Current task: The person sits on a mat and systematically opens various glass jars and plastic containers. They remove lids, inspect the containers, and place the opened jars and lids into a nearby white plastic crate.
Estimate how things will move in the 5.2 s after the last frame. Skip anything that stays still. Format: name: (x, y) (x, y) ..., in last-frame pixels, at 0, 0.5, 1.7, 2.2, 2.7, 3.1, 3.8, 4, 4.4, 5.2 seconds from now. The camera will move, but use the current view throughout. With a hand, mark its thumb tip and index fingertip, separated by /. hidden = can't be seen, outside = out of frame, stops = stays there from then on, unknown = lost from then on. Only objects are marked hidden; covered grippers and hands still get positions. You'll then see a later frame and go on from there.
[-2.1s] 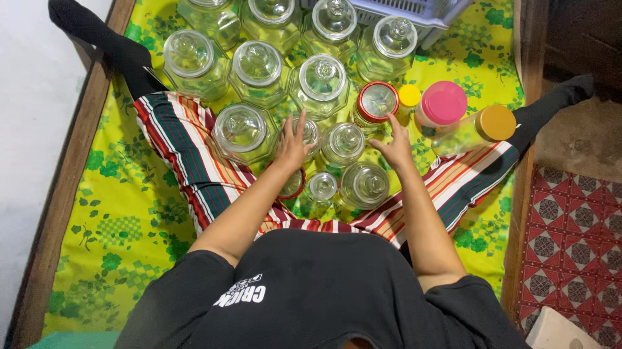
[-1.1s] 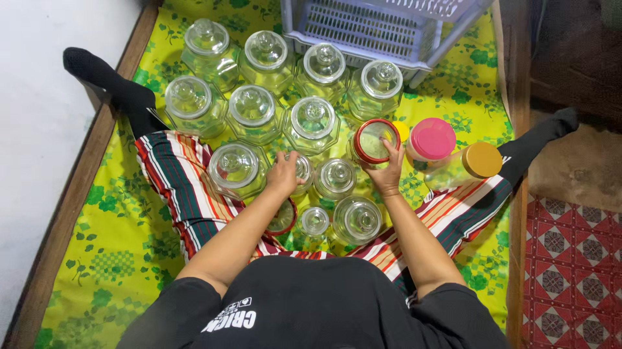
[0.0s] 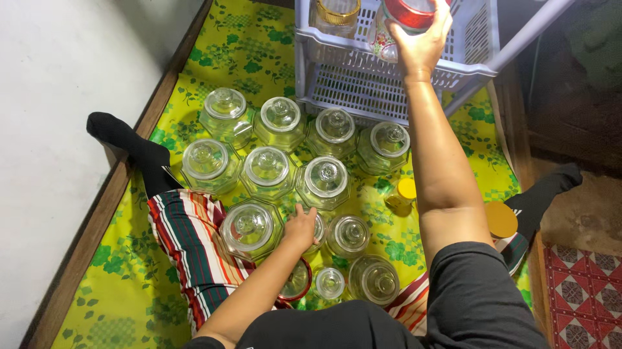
glass jar with red-rimmed lid: (404, 21) (397, 10) (388, 30) stops
floral glass jar with red-rimmed lid: (295, 280) (295, 280) (295, 280) (295, 280) (293, 280) (302, 294) (421, 182) (460, 92) (464, 42) (456, 28)
left hand: (315, 243)/(311, 214) (314, 242)/(311, 211) (313, 243)/(311, 212) (309, 237)/(293, 201) (296, 256)/(286, 243) (307, 271)/(292, 253) (354, 231)/(344, 197) (325, 245)/(323, 221) (309, 239)/(316, 226) (309, 240)/(314, 225)
right hand: (390, 22)/outside (385, 10)/outside (378, 54)/(395, 35) (304, 301)/(294, 259) (295, 306)/(294, 262) (305, 318)/(302, 276) (389, 187)/(440, 178) (420, 112)/(484, 84) (442, 45)/(499, 21) (443, 16)/(493, 2)

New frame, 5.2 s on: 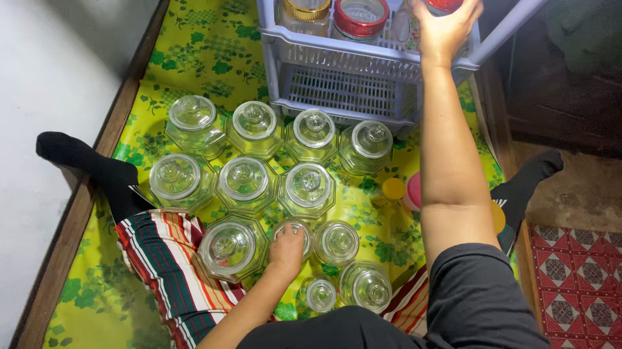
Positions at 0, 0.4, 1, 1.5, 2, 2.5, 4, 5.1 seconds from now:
floral glass jar with red-rimmed lid: (428, 17) (417, 18) (416, 22) hidden hidden hidden (418, 25) (418, 25)
small round glass jar with knob lid: (336, 243) (336, 243) (336, 243) (336, 243) (335, 238) (335, 244) (354, 96) (343, 78)
left hand: (294, 246)/(298, 230) (294, 247)/(298, 231) (295, 248)/(298, 234) (302, 254)/(297, 224) (301, 240)/(288, 215) (301, 242)/(287, 217) (326, 217)/(322, 183) (325, 213)/(323, 181)
right hand: (414, 4)/outside (397, 27)/(440, 10) (400, 39)/(444, 6) (365, 202)/(366, 186) (336, 259)/(343, 211) (340, 258)/(338, 219) (346, 123)/(343, 95) (332, 95)/(344, 66)

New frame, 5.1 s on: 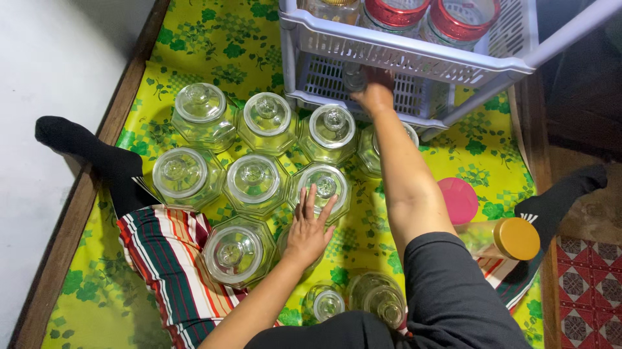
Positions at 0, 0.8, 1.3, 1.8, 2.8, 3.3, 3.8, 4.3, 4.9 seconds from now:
small round glass jar with knob lid: (363, 78) (319, 66) (323, 78) stops
small round glass jar with knob lid: (296, 247) (296, 247) (296, 247) (296, 247) (315, 266) (328, 283) (377, 205) (381, 116) (375, 98)
left hand: (333, 228)/(335, 195) (330, 224)/(333, 193) (328, 225)/(328, 198) (296, 226)/(297, 209) (305, 250)/(292, 226) (300, 271)/(304, 240) (342, 230)/(326, 201) (341, 241)/(342, 206) (343, 238)/(348, 206)
right hand: (349, 93)/(365, 62) (309, 88)/(328, 55) (357, 114)/(357, 102) (330, 267)/(327, 237) (308, 296)/(322, 254) (317, 333)/(351, 262) (361, 224)/(375, 223) (370, 143)/(366, 116) (374, 120)/(362, 86)

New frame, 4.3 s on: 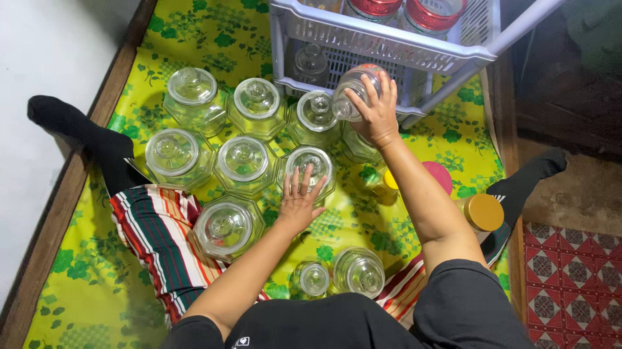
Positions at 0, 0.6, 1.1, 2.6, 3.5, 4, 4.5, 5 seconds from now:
small round glass jar with knob lid: (360, 92) (356, 79) (353, 69) stops
tiny clear glass jar: (312, 279) (312, 279) (312, 279) (312, 279) (327, 242) (404, 145) (405, 88) (391, 83)
left hand: (325, 210)/(325, 176) (327, 208)/(331, 176) (327, 207)/(329, 176) (320, 223)/(320, 201) (317, 221)/(312, 207) (350, 194)/(342, 163) (331, 203)/(331, 166) (324, 196)/(331, 163)
right hand: (351, 118)/(346, 91) (356, 100)/(345, 67) (348, 93)/(350, 57) (344, 271)/(330, 241) (323, 263)/(337, 226) (384, 158)/(425, 137) (390, 98)/(420, 82) (378, 94)/(402, 71)

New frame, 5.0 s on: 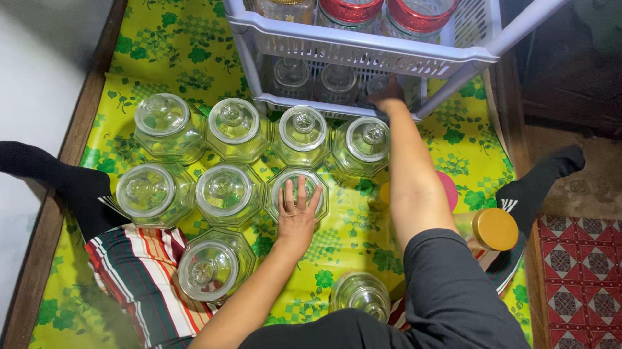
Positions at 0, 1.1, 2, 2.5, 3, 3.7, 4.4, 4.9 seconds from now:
small jar with yellow lid: (382, 195) (383, 202) (410, 84) (404, 86) (409, 88) stops
tall plastic jar with gold lid: (484, 230) (484, 230) (484, 230) (484, 230) (484, 230) (484, 255) (409, 115) (409, 84)
left hand: (315, 220)/(319, 186) (311, 220)/(317, 186) (315, 221)/(319, 188) (314, 218)/(319, 184) (317, 219)/(321, 186) (301, 215)/(318, 185) stops
right hand: (367, 101)/(392, 73) (376, 212)/(389, 186) (406, 100)/(404, 98) (394, 80)/(401, 65) (412, 145)/(414, 127) (483, 260)/(531, 240) (415, 127)/(453, 130) (402, 63)/(428, 73)

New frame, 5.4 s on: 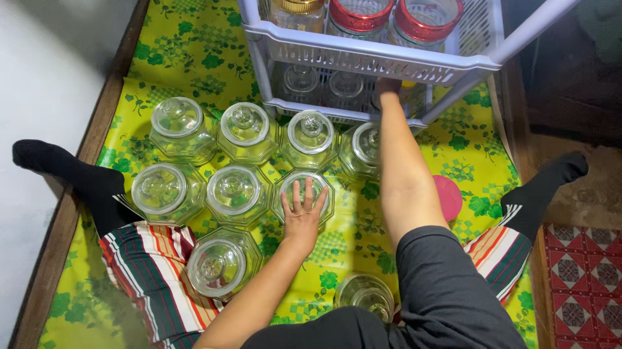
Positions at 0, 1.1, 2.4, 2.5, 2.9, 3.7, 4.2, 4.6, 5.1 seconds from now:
plastic jar with pink lid: (446, 199) (435, 216) (388, 82) (388, 82) (384, 92) stops
ribbed round glass jar with knob lid: (364, 298) (364, 298) (364, 298) (364, 298) (364, 298) (363, 293) (363, 258) (375, 235) (418, 191)
left hand: (309, 219)/(325, 188) (305, 221)/(323, 192) (311, 216)/(328, 188) (311, 217)/(327, 189) (311, 223)/(325, 194) (345, 293)/(335, 281) (350, 261)/(333, 246) (362, 234)/(349, 222) (406, 219)/(397, 204)
right hand: (377, 59)/(390, 43) (457, 217)/(451, 212) (398, 60)/(393, 60) (391, 62)/(388, 62) (379, 153)/(379, 137) (358, 328)/(382, 281) (359, 288)/(384, 249) (371, 258)/(400, 227) (411, 202)/(447, 187)

